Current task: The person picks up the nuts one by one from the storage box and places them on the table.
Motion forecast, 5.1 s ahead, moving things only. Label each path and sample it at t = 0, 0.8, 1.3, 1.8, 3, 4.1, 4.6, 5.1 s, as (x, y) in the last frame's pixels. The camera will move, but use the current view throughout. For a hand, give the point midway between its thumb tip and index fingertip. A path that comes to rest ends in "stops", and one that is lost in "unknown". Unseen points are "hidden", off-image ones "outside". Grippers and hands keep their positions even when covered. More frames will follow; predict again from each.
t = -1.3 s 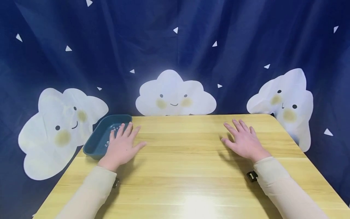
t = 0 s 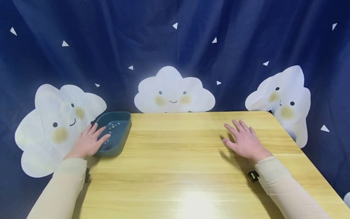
dark teal plastic storage box: (109, 134) (117, 135) (129, 136) (141, 137) (174, 148) (191, 155) stops
left hand: (104, 131) (112, 136) (123, 141) (134, 144) (163, 168) (174, 184) stops

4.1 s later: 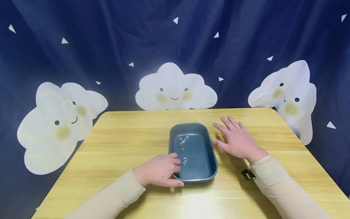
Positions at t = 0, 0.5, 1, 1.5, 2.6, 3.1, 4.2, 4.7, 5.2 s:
large silver hex nut: (185, 159) (185, 159) (185, 159) (185, 159) (185, 159) (189, 151) (186, 154) (187, 155) (185, 148)
right hand: (212, 133) (198, 134) (187, 136) (183, 141) (185, 159) (186, 161) (189, 159) (189, 157) (187, 150)

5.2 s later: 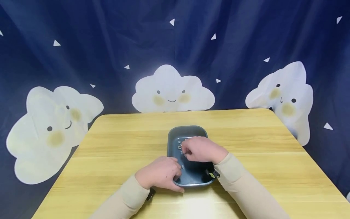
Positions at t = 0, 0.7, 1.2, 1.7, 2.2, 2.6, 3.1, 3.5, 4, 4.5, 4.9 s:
large silver hex nut: (184, 154) (202, 144) (211, 140) (213, 142) stops
right hand: (186, 154) (204, 144) (213, 138) (214, 141) (215, 144) (214, 142) (213, 139) (208, 138) (194, 144) (183, 153) (182, 163)

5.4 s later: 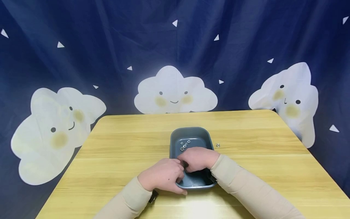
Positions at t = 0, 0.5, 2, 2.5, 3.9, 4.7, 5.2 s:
medium silver hex nut: (185, 169) (185, 168) (187, 155) (194, 150) (216, 140) (221, 145) (221, 146)
right hand: (185, 168) (185, 168) (188, 155) (195, 148) (217, 140) (223, 144) (222, 145)

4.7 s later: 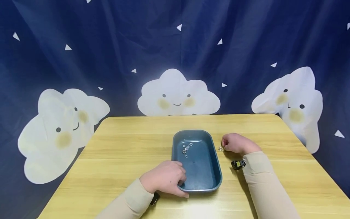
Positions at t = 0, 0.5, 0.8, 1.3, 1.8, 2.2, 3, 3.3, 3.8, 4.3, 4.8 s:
small silver hex nut: (186, 157) (186, 157) (186, 157) (186, 157) (186, 157) (186, 157) (186, 157) (186, 157) (186, 157) (190, 162) (191, 163)
right hand: (225, 148) (224, 148) (222, 146) (219, 143) (209, 144) (197, 149) (183, 152) (185, 156) (188, 159) (191, 163) (191, 165)

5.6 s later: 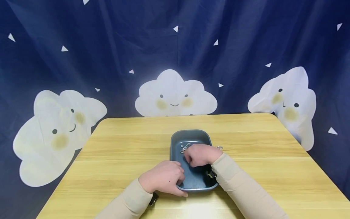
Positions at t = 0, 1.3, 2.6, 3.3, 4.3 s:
small silver hex nut: (190, 163) (196, 153) (222, 144) (224, 148) (223, 148)
right hand: (191, 164) (197, 153) (223, 144) (226, 147) (221, 144)

